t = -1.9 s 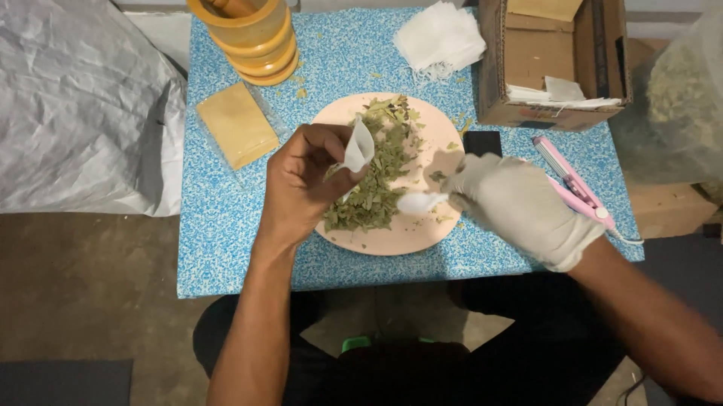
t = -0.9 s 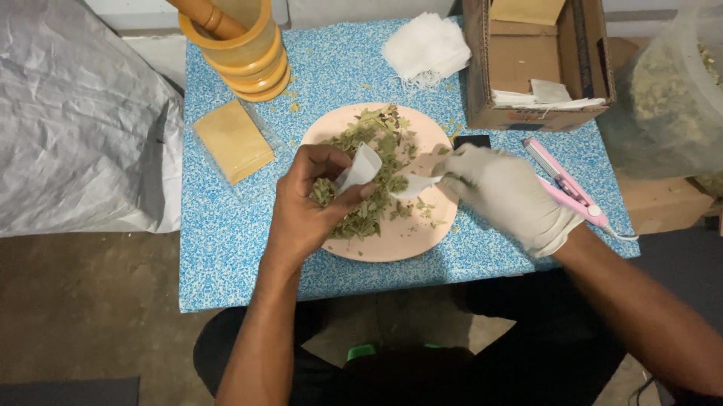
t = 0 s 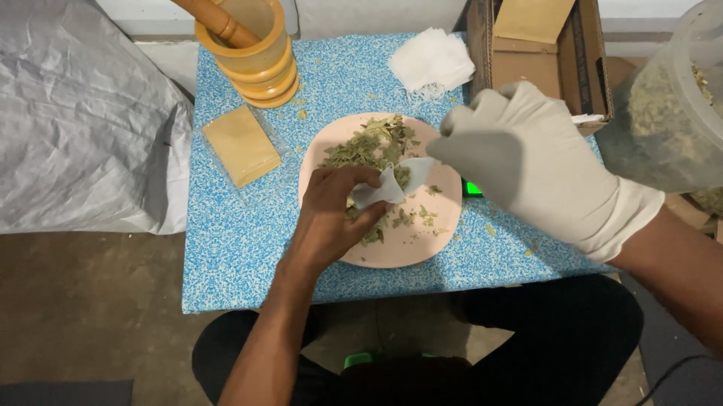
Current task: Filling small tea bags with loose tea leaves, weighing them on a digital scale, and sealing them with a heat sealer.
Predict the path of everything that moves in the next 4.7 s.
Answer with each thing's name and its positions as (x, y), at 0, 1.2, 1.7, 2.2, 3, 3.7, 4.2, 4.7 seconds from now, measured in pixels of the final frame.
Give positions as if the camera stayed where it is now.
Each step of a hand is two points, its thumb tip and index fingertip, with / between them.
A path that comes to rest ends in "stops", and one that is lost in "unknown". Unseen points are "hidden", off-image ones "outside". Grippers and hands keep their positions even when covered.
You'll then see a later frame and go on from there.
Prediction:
small white tea bag: (380, 189) (369, 172) (393, 167) (391, 166) (490, 136) (494, 160) stops
white plastic spoon: (423, 166) (406, 216) (412, 217) stops
left hand: (383, 209)/(376, 183) (372, 191)/(346, 161) (381, 178)/(360, 134) (374, 171)/(371, 163) (364, 164)/(364, 140) (332, 161)/(335, 147) (338, 157)/(341, 147) (360, 136)/(376, 122)
right hand: (497, 132)/(472, 156) (409, 206)/(417, 196) (416, 165)/(419, 153) (413, 169)/(413, 158) (501, 137)/(502, 126) (521, 152)/(521, 150) (606, 54)/(573, 60) (474, 122)/(459, 118)

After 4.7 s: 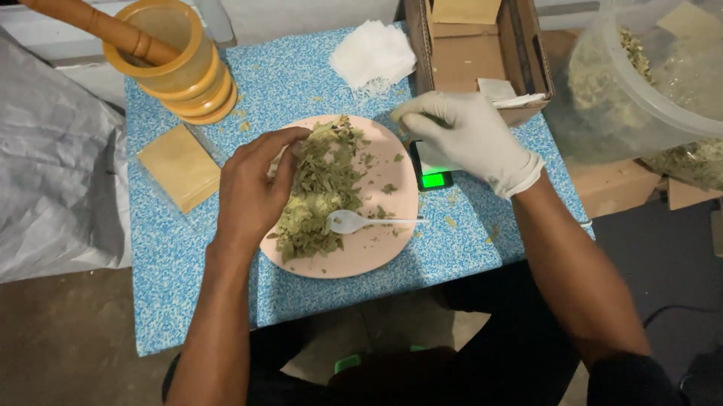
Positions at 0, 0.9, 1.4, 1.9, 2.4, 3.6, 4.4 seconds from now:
small white tea bag: (432, 159) (432, 159) (438, 151) (438, 152) (438, 152) (347, 185) (310, 166)
left hand: (291, 147)/(306, 131) (287, 149)/(298, 136) (290, 155)/(299, 143) (278, 158)/(289, 145) (283, 158)/(294, 147) (364, 222)/(335, 138) (299, 189)/(290, 146)
right hand: (408, 117)/(392, 115) (476, 136)/(485, 142) (462, 136)/(466, 138) (483, 180)/(500, 176) (483, 144)/(487, 143) (357, 185)/(370, 187) (383, 205)/(386, 216)

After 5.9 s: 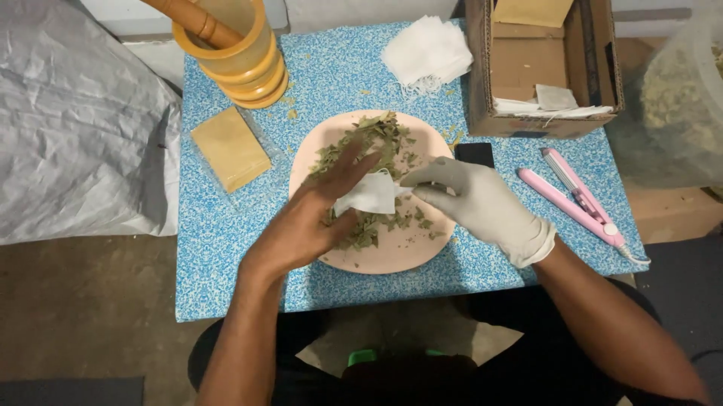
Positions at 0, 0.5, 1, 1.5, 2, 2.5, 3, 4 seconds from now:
small white tea bag: (368, 195) (361, 193) (377, 203) (352, 193) (342, 172) (384, 191) (466, 160) (491, 158)
white plastic spoon: (401, 189) (413, 186) (408, 197) (414, 185) (405, 185) (410, 220) stops
left hand: (352, 216)/(378, 151) (348, 210)/(368, 149) (371, 227)/(385, 170) (351, 215)/(355, 162) (344, 195)/(342, 138) (387, 210)/(382, 153) (406, 214)/(363, 110) (361, 179)/(334, 109)
right hand: (412, 196)/(405, 185) (432, 190)/(421, 180) (420, 200)/(410, 192) (438, 186)/(425, 177) (430, 181)/(425, 185) (434, 194)/(437, 173) (490, 164)/(483, 152) (545, 142)/(540, 120)

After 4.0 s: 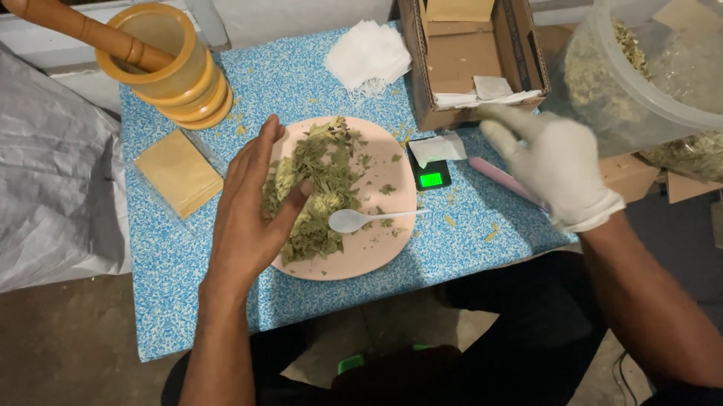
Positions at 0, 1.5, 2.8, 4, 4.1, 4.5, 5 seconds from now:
small white tea bag: (437, 149) (435, 153) (352, 173) (314, 162) (315, 161) (329, 166) (335, 183)
pink heat sealer: (504, 180) (504, 180) (504, 180) (510, 172) (509, 171) (487, 167) (353, 161)
left hand: (309, 185)/(271, 118) (300, 183)/(276, 127) (347, 192)/(347, 177) (298, 163)/(282, 132) (300, 164)/(277, 127) (310, 171)/(292, 131) (319, 178)/(299, 133)
right hand: (483, 128)/(476, 108) (446, 137)/(474, 162) (368, 173)/(369, 164) (490, 190)/(516, 150) (492, 190)/(520, 167) (488, 189)/(472, 144) (372, 179)/(351, 150)

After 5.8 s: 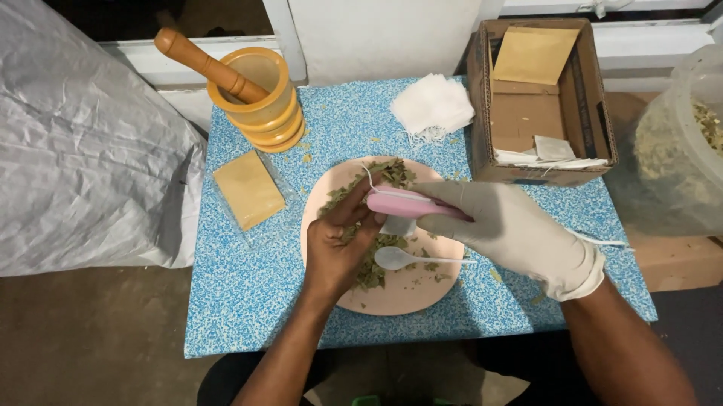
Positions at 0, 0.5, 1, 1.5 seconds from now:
right hand: (428, 218)/(403, 193) (429, 223)/(408, 191) (427, 223)/(413, 179) (418, 210)/(409, 172)

